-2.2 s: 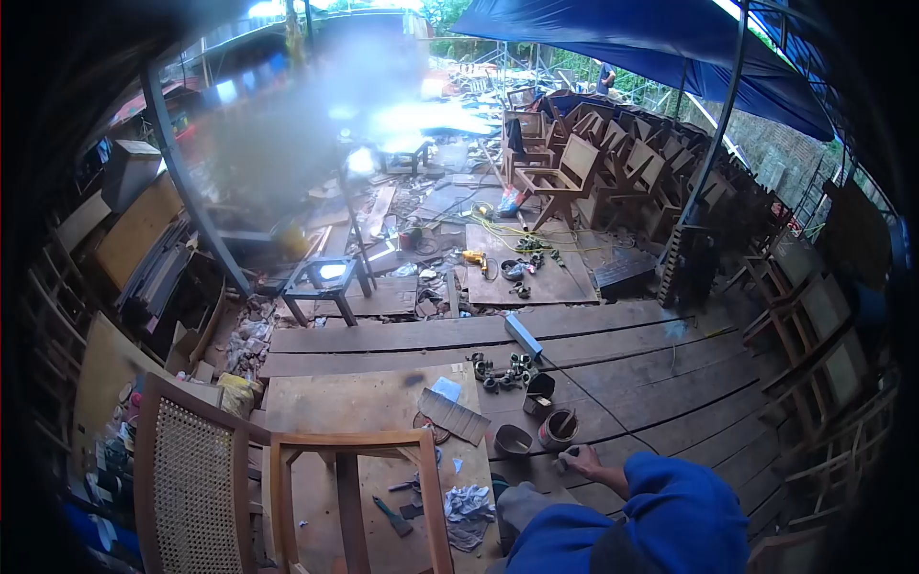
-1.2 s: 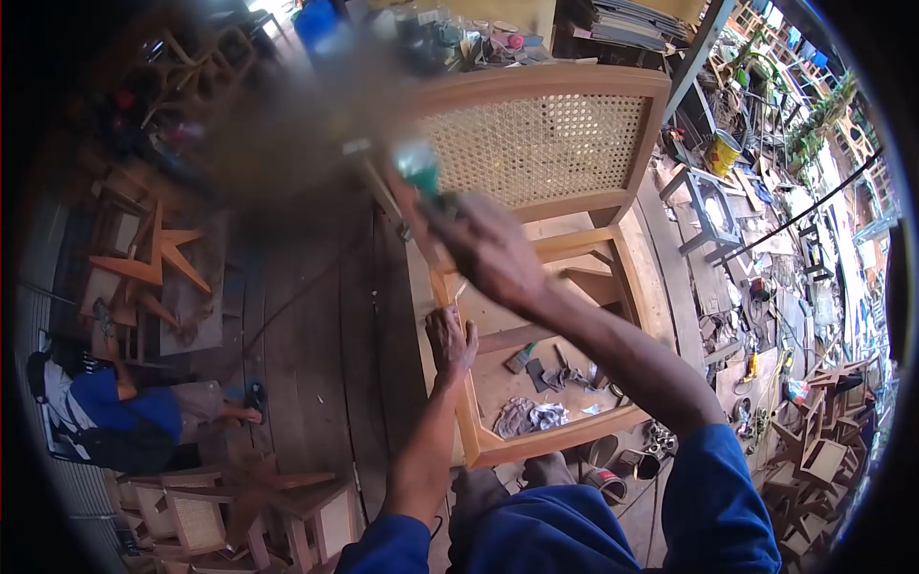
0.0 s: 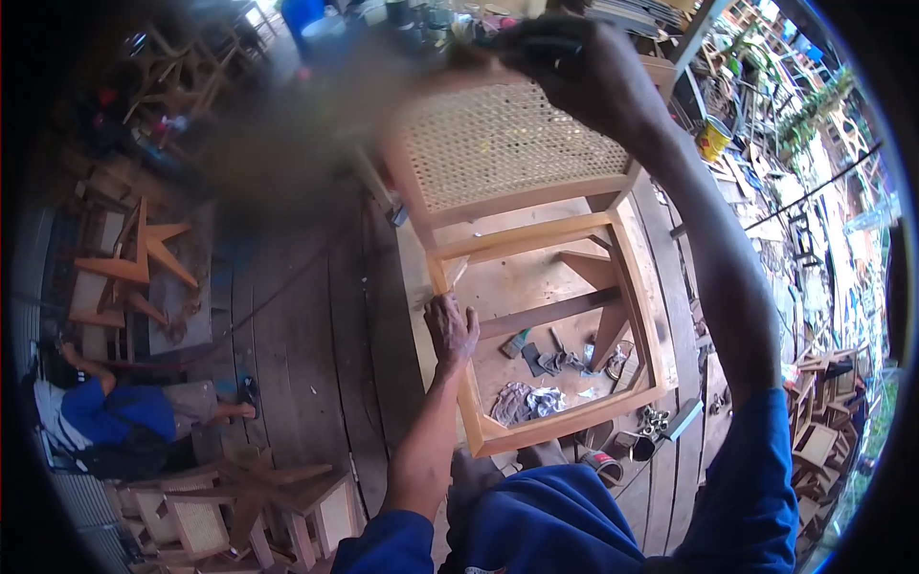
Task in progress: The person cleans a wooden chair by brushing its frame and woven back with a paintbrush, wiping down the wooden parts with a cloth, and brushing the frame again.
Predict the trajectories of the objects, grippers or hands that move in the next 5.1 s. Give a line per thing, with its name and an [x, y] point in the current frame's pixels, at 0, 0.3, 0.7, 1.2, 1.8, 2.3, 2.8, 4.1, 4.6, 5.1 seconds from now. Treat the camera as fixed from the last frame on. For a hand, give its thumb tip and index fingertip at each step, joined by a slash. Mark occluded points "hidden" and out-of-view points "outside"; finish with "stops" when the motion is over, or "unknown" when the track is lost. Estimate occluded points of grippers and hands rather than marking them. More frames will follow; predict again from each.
green-handled paintbrush: [510, 52] [584, 19] [619, 131] [676, 144] [524, 125] [692, 108] [698, 140] [533, 243] [578, 244] [629, 234]
right hand: [509, 65]/[500, 48] [593, 57]/[585, 41] [632, 163]/[626, 140] [695, 151]/[690, 133] [531, 167]/[527, 146] [708, 143]/[695, 129] [677, 155]/[670, 145] [546, 267]/[538, 257] [591, 266]/[581, 256] [637, 251]/[629, 242]

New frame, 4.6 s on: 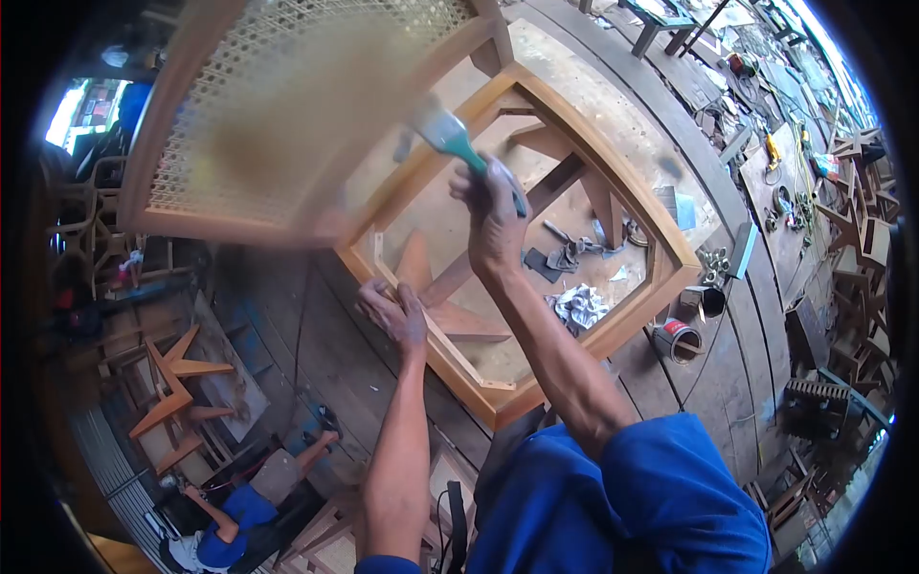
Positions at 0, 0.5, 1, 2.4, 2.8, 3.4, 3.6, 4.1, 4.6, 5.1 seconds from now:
green-handled paintbrush: [457, 143] [528, 85] [323, 287] [334, 205] [479, 106] [328, 282] [331, 279] [210, 271] [179, 276] [193, 288]
right hand: [489, 163]/[475, 154] [554, 100]/[539, 94] [355, 294]/[338, 273] [329, 247]/[327, 223] [480, 128]/[479, 107] [365, 296]/[350, 284] [359, 293]/[343, 279] [265, 301]/[235, 303] [212, 277]/[196, 264] [222, 286]/[212, 274]

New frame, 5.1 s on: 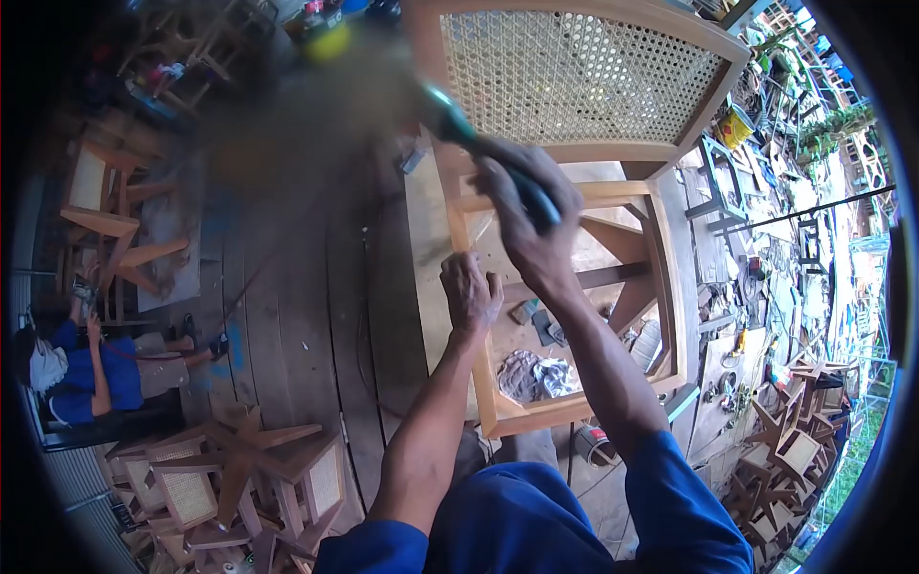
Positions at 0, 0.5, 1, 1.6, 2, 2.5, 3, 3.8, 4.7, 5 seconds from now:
green-handled paintbrush: [457, 126] [456, 50] [453, 172] [469, 47] [797, 101] hidden hidden hidden outside [780, 35]
right hand: [510, 161]/[503, 141] [512, 77]/[511, 56] [477, 210]/[461, 195] [473, 136]/[461, 101] [796, 116]/[797, 102] outside outside outside outside [788, 23]/[778, 19]

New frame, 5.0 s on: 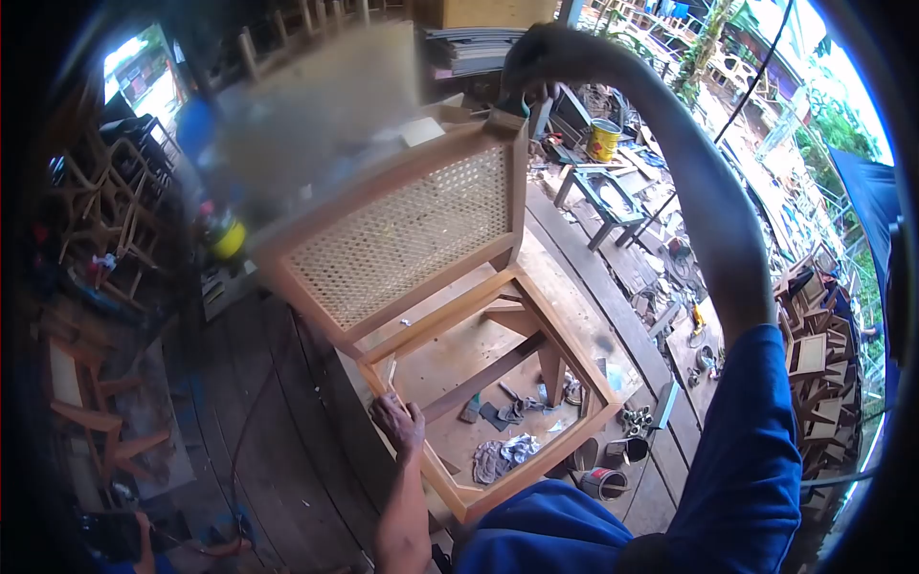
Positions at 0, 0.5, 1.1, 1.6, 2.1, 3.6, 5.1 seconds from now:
green-handled paintbrush: [517, 103] [542, 122] [567, 142] [559, 215] [546, 262] [575, 155] [556, 241]
right hand: [518, 85]/[512, 85] [387, 102]/[400, 98] [601, 139]/[591, 136] [583, 228]/[579, 218] [569, 268]/[566, 260] [593, 190]/[582, 182] [563, 239]/[557, 241]

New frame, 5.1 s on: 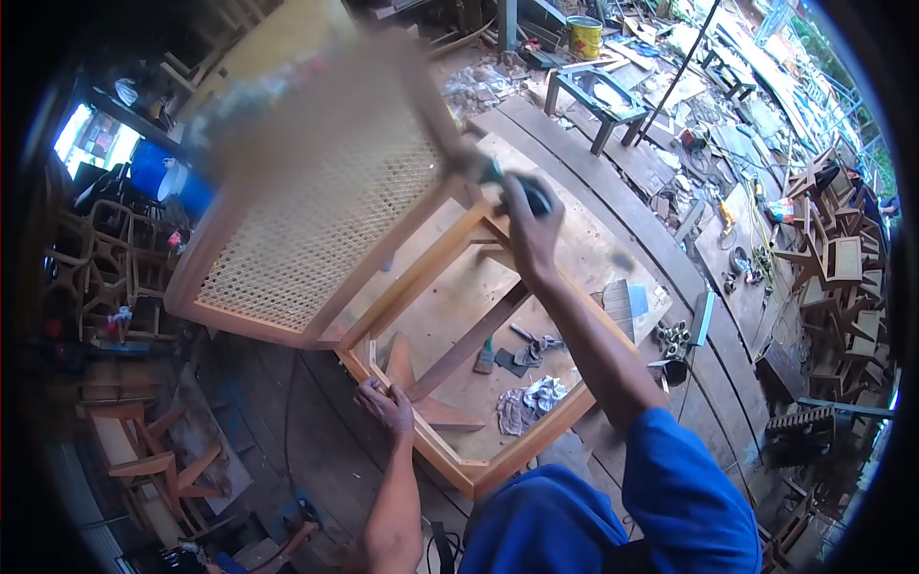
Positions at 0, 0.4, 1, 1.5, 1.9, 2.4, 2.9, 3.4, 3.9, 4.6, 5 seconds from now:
green-handled paintbrush: [495, 174] [430, 100] [445, 101] [491, 175] [478, 226] [496, 236] [494, 153] [485, 84] [442, 62] [343, 24] [150, 374]
right hand: [504, 169]/[499, 172] [449, 134]/[445, 111] [441, 163]/[438, 135] [467, 227]/[472, 201] [479, 256]/[481, 238] [503, 236]/[502, 229] [522, 152]/[510, 152] [523, 79]/[522, 89] outside [338, 23]/[345, 19] [187, 400]/[165, 385]

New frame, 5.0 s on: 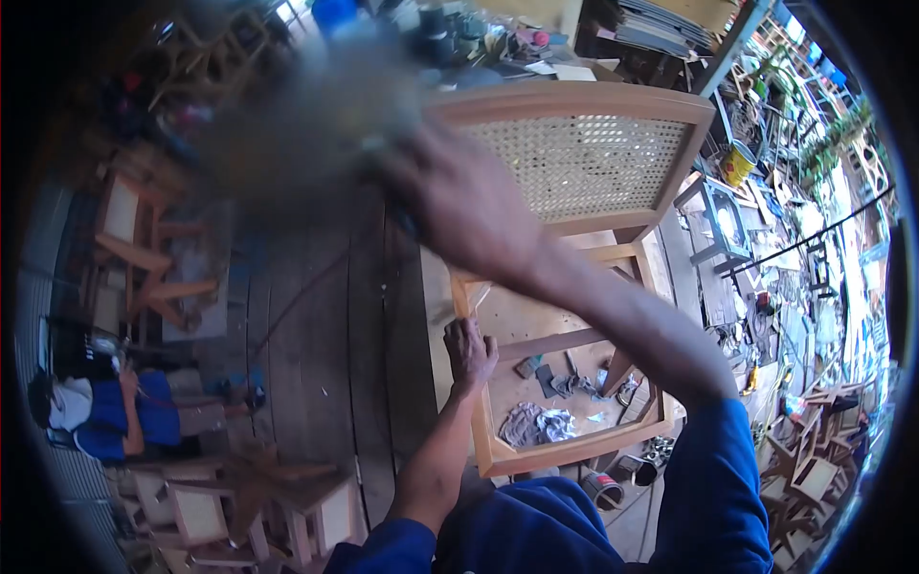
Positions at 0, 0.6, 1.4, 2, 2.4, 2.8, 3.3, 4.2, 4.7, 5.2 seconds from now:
green-handled paintbrush: [376, 149] [454, 307] [619, 260] [687, 273] [738, 182] [378, 242] [641, 405] [621, 488] [610, 518] hidden
left hand: [486, 334]/[476, 321] [486, 332]/[475, 320] [488, 339]/[481, 326] [487, 340]/[482, 328] [486, 341]/[479, 329] [486, 337]/[478, 325] [489, 341]/[475, 327] [441, 533]/[430, 531] [503, 555]/[491, 544] [492, 503]/[498, 493]
right hand: [401, 212]/[387, 176] [467, 325]/[457, 312] [606, 291]/[609, 279] [698, 278]/[689, 277] [749, 211]/[738, 202] [438, 279]/[416, 246] [645, 412]/[641, 402] [639, 508]/[636, 503] [618, 523]/[616, 516] [571, 531]/[574, 516]

